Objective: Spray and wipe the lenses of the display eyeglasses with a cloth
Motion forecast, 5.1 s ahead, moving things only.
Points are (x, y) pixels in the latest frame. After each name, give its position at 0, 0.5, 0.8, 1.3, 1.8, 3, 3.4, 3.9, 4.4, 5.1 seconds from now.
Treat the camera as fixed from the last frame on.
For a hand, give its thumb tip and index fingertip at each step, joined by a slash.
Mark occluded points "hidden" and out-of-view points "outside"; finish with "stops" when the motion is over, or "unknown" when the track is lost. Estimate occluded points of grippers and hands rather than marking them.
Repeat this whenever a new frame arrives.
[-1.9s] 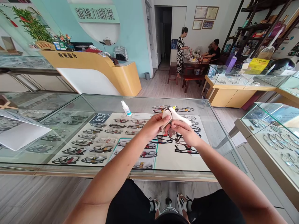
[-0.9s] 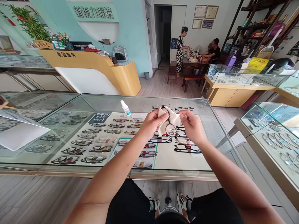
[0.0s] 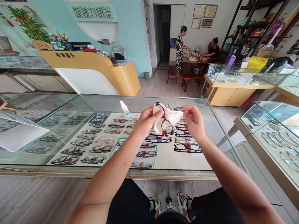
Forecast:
black round-frame eyeglasses: (164, 119) (169, 120) (171, 122) (169, 125) (172, 122) (172, 123) (170, 125) stops
left hand: (164, 110)/(162, 112) (170, 115)/(168, 115) (173, 119)/(170, 118) (169, 115)/(166, 119) (165, 115)/(169, 117) (169, 118)/(169, 117) (173, 122)/(168, 118) (164, 113)/(164, 121) (173, 122)/(171, 117) (166, 115)/(165, 123)
right hand: (184, 110)/(183, 109) (169, 123)/(169, 124) (171, 121)/(169, 129) (169, 126)/(164, 133) (172, 121)/(169, 130) (173, 121)/(169, 129) (170, 124)/(167, 132) stops

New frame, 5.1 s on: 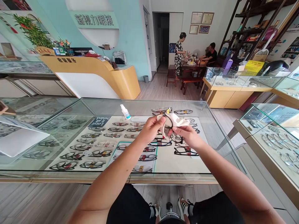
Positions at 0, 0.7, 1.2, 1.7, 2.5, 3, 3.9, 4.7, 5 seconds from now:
left hand: (166, 118)/(166, 126) (174, 126)/(170, 121) (173, 125)/(170, 122) (173, 126)/(171, 122) (174, 127)/(171, 124) (174, 127)/(170, 124) (173, 127)/(170, 125) (170, 121)/(167, 130) (166, 118)/(168, 126)

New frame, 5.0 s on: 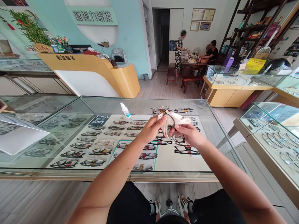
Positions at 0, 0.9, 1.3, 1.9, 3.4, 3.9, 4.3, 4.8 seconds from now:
black round-frame eyeglasses: (173, 126) (178, 119) (183, 114) (176, 119) (174, 122) (174, 121) (178, 118) (175, 120)
white cleaning cloth: (171, 121) (162, 114) (167, 127) (170, 132) (172, 133) (171, 132) (176, 129) (173, 133)
left hand: (167, 117)/(168, 125) (157, 110)/(161, 116) (171, 119)/(170, 131) (175, 121)/(176, 127) (183, 132)/(173, 134) (183, 131)/(177, 132) (183, 132)/(180, 128) (175, 123)/(176, 123)
right hand: (175, 125)/(172, 135) (181, 118)/(179, 124) (186, 114)/(181, 121) (178, 119)/(175, 124) (176, 122)/(175, 127) (175, 121)/(176, 126) (179, 117)/(178, 122) (176, 121)/(175, 127)

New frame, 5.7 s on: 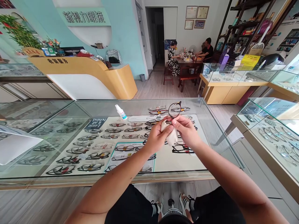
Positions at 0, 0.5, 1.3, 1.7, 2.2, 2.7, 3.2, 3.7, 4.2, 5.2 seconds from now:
black round-frame eyeglasses: (172, 119) (166, 115) (172, 119) (173, 120) (174, 119) (175, 119) (173, 119) (189, 105) (189, 106) (174, 123)
white cleaning cloth: (171, 133) (166, 130) (171, 133) (173, 133) (174, 132) (175, 132) (171, 131) (159, 117) (134, 130) (125, 124)
left hand: (174, 125)/(172, 123) (166, 119)/(166, 123) (175, 126)/(171, 131) (172, 123)/(170, 135) (178, 131)/(173, 131) (172, 124)/(169, 134) (173, 123)/(166, 133) (151, 107)/(154, 115) (139, 111)/(133, 116) (170, 125)/(164, 112)
right hand: (172, 121)/(171, 125) (170, 124)/(165, 117) (172, 120)/(172, 124) (174, 119)/(173, 123) (174, 119)/(174, 123) (176, 117)/(174, 122) (174, 120)/(171, 123) (190, 107)/(189, 110) (191, 106)/(190, 110) (175, 123)/(175, 126)

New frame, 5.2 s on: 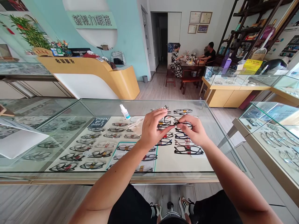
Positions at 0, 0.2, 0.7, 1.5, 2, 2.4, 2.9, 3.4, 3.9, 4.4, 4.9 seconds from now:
black round-frame eyeglasses: (177, 123) (173, 118) (171, 114) (179, 81) (175, 64) (174, 66) (178, 67) (177, 66) (175, 67) (178, 69) (177, 69)
left hand: (173, 126)/(167, 113) (169, 123)/(158, 110) (167, 121)/(154, 111) (171, 97)/(153, 76) (167, 79)/(145, 57) (166, 80)/(142, 61) (170, 82)/(147, 66) (169, 82)/(147, 64) (169, 81)/(145, 62) (170, 83)/(145, 63) (171, 84)/(146, 65)
right hand: (179, 124)/(179, 127) (182, 127)/(190, 112) (180, 123)/(187, 114) (192, 96)/(201, 77) (189, 82)/(197, 63) (190, 81)/(195, 61) (189, 82)/(195, 59) (192, 82)/(204, 53) (189, 84)/(199, 57) (184, 88)/(195, 62) (184, 88)/(194, 62)

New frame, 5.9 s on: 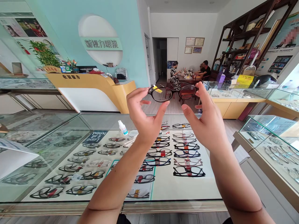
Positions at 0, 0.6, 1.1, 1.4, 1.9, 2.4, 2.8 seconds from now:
left hand: (170, 105)/(147, 90) (168, 104)/(148, 90) (166, 104)/(145, 88) (168, 104)/(142, 87) (166, 106)/(139, 88) (166, 103)/(138, 85) (168, 103)/(141, 82)
right hand: (186, 108)/(196, 78) (190, 107)/(197, 78) (204, 99)/(198, 80) (202, 99)/(195, 83) (199, 100)/(194, 82) (206, 96)/(196, 81) (206, 93)/(196, 86)

